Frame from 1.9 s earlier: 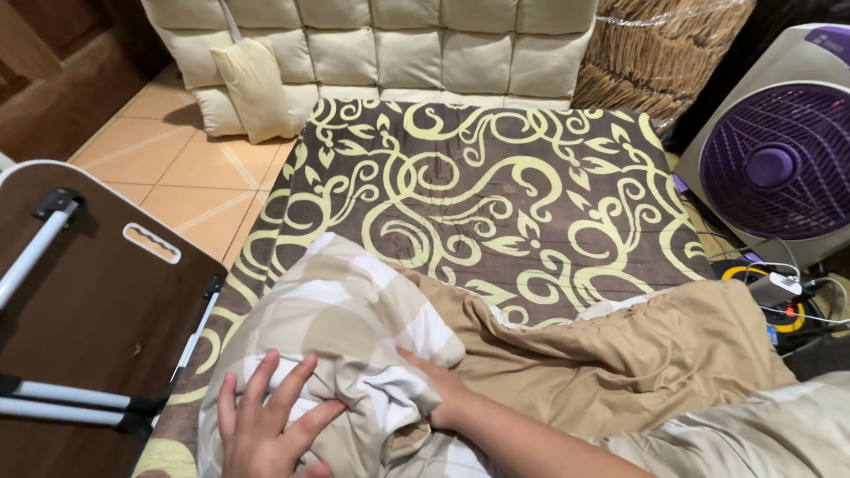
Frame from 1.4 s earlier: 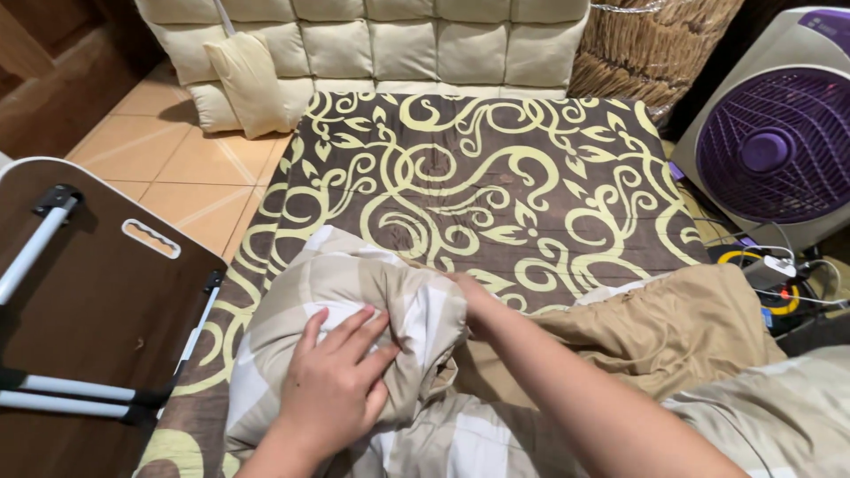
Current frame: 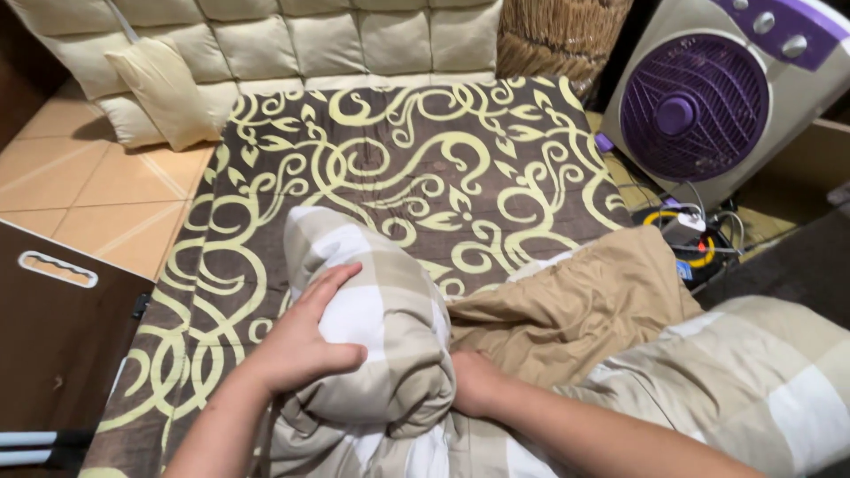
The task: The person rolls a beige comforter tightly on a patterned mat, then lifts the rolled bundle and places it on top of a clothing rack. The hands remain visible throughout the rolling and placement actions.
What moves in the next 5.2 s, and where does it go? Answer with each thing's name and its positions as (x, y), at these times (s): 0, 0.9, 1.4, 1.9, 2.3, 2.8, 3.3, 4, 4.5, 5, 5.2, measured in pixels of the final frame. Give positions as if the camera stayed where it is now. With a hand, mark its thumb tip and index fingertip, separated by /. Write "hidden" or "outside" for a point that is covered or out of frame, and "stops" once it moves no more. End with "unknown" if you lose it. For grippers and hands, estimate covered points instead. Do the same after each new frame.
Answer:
beige and white checked comforter: (432, 358) (485, 354) (510, 340) (506, 337) (509, 325) (499, 341) (504, 322) (486, 250) (479, 248) (479, 246) (495, 255)
left hand: (357, 353)/(356, 266) (441, 425)/(471, 322) (498, 360)/(506, 281) (501, 359)/(505, 282) (523, 397)/(526, 319) (426, 368)/(443, 357) (412, 353)/(457, 303) (423, 239)/(460, 209) (457, 291)/(454, 196) (401, 229)/(408, 199) (449, 283)/(487, 248)
right hand: (425, 390)/(429, 378) (532, 298)/(514, 264) (519, 289)/(517, 276) (492, 242)/(500, 221) (438, 291)/(455, 221) (443, 304)/(445, 274) (515, 469)/(480, 438) (473, 331)/(434, 333) (477, 334)/(453, 309) (502, 350)/(501, 264) (502, 376)/(479, 292)

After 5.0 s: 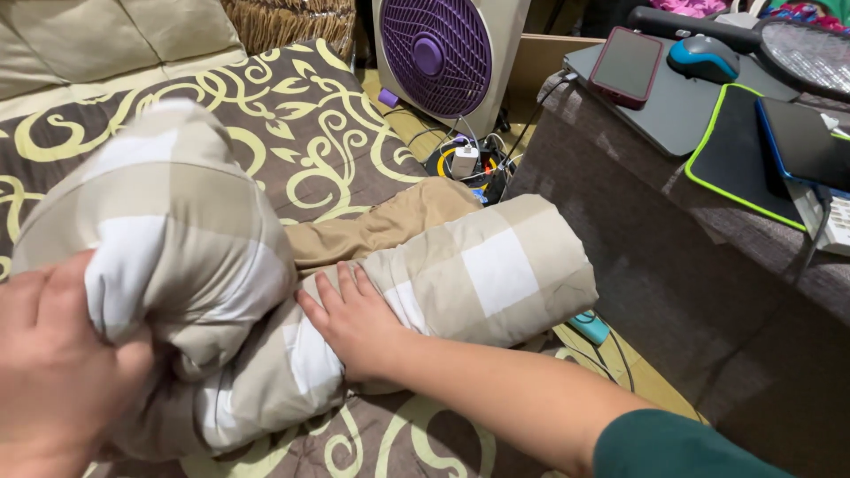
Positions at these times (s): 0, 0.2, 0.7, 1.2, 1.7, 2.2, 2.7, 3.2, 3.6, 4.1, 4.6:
beige and white checked comforter: (259, 285) (282, 287) (267, 299) (257, 286) (255, 286) (220, 232) (257, 272) (249, 279) (304, 293) (371, 305) (361, 316)
left hand: (130, 323)/(107, 286) (227, 356)/(247, 295) (225, 358)/(247, 312) (25, 361)/(66, 369) (99, 396)/(140, 376) (105, 315)/(54, 268) (111, 341)/(69, 301) (87, 351)/(30, 302) (164, 352)/(122, 286) (385, 336)/(409, 327) (413, 348)/(423, 342)
right hand: (349, 373)/(303, 287) (357, 402)/(298, 326) (231, 281)/(292, 206) (203, 281)/(243, 194) (229, 346)/(278, 257) (227, 230)/(270, 184) (268, 288)/(301, 246) (270, 329)/(308, 282) (348, 342)/(369, 311) (464, 370)/(426, 343) (294, 233)/(292, 192)

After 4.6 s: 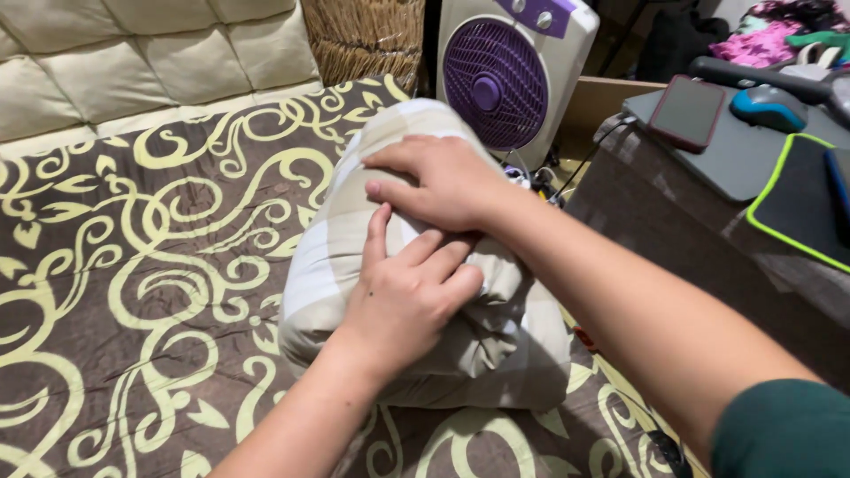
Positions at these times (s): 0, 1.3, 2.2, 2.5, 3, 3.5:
beige and white checked comforter: (418, 259) (504, 257) (520, 244) (571, 260) (551, 278) (564, 297)
left hand: (455, 284)/(464, 281) (533, 276)/(509, 197) (573, 302)/(550, 213) (620, 343)/(617, 255) (612, 357)/(607, 273) (570, 323)/(557, 266)
right hand: (377, 193)/(376, 167) (512, 215)/(512, 198) (541, 248)/(544, 226) (604, 289)/(611, 258) (601, 301)/(597, 278) (563, 297)/(583, 280)

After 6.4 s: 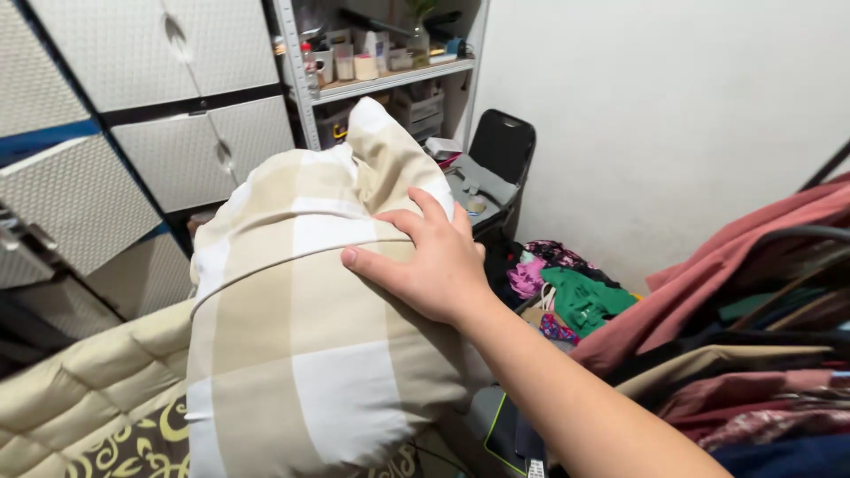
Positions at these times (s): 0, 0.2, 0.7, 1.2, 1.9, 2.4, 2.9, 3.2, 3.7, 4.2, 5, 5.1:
beige and white checked comforter: (332, 305) (341, 272) (409, 214) (527, 150) outside hidden outside outside outside outside outside outside
left hand: (270, 468)/(313, 433) (280, 410)/(321, 384) (341, 184)/(382, 182) (419, 95)/(475, 97) (829, 66)/outside outside outside outside outside outside outside outside
right hand: (347, 266)/(380, 222) (343, 243)/(383, 197) (478, 173)/(514, 154) (845, 263)/(736, 229) unknown

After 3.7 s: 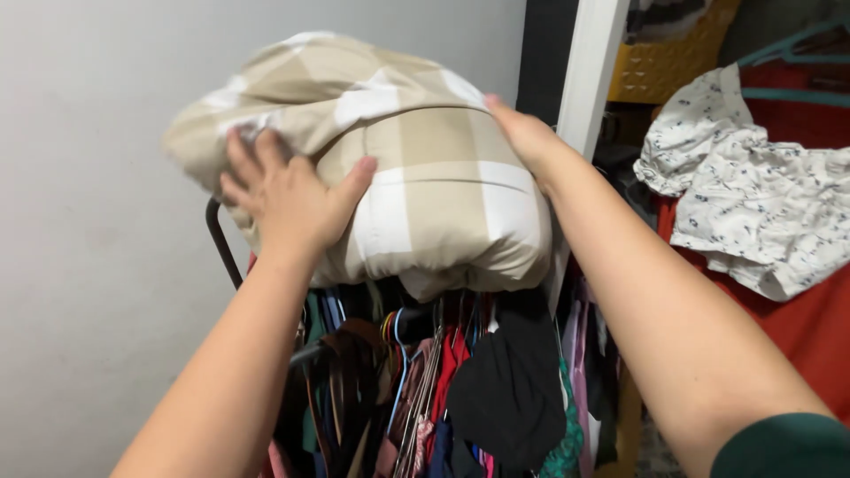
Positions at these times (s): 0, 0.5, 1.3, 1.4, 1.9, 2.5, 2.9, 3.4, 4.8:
beige and white checked comforter: (385, 166) (391, 189) (376, 199) (377, 203) (383, 208) (379, 213) (383, 220) (385, 215) (360, 213)
left hand: (364, 161)/(307, 179) (422, 149)/(387, 109) (390, 137)/(339, 150) (409, 146)/(345, 154) (457, 199)/(392, 137) (483, 240)/(418, 138) (481, 277)/(435, 153) (461, 234)/(397, 184) (455, 206)/(393, 145)
right hand: (490, 104)/(483, 128) (425, 116)/(450, 106) (429, 140)/(453, 102) (447, 130)/(459, 104) (468, 168)/(481, 124) (464, 187)/(491, 134) (479, 175)/(513, 143) (499, 164)/(537, 149) (468, 161)/(474, 118)

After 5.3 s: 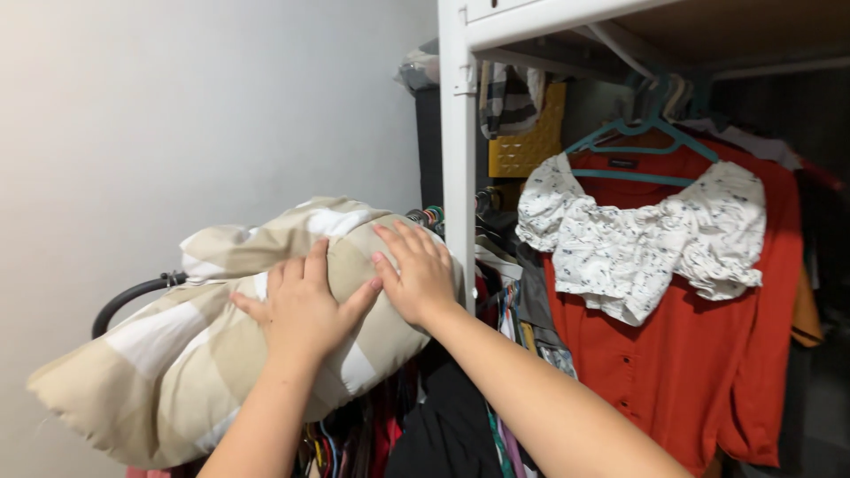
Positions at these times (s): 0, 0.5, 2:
beige and white checked comforter: (266, 325) (288, 315) (304, 308)
left hand: (376, 285)/(319, 239) (325, 260)/(310, 283) (401, 306)/(367, 253)
right hand: (372, 258)/(375, 225) (355, 247)/(376, 210) (387, 274)/(398, 238)

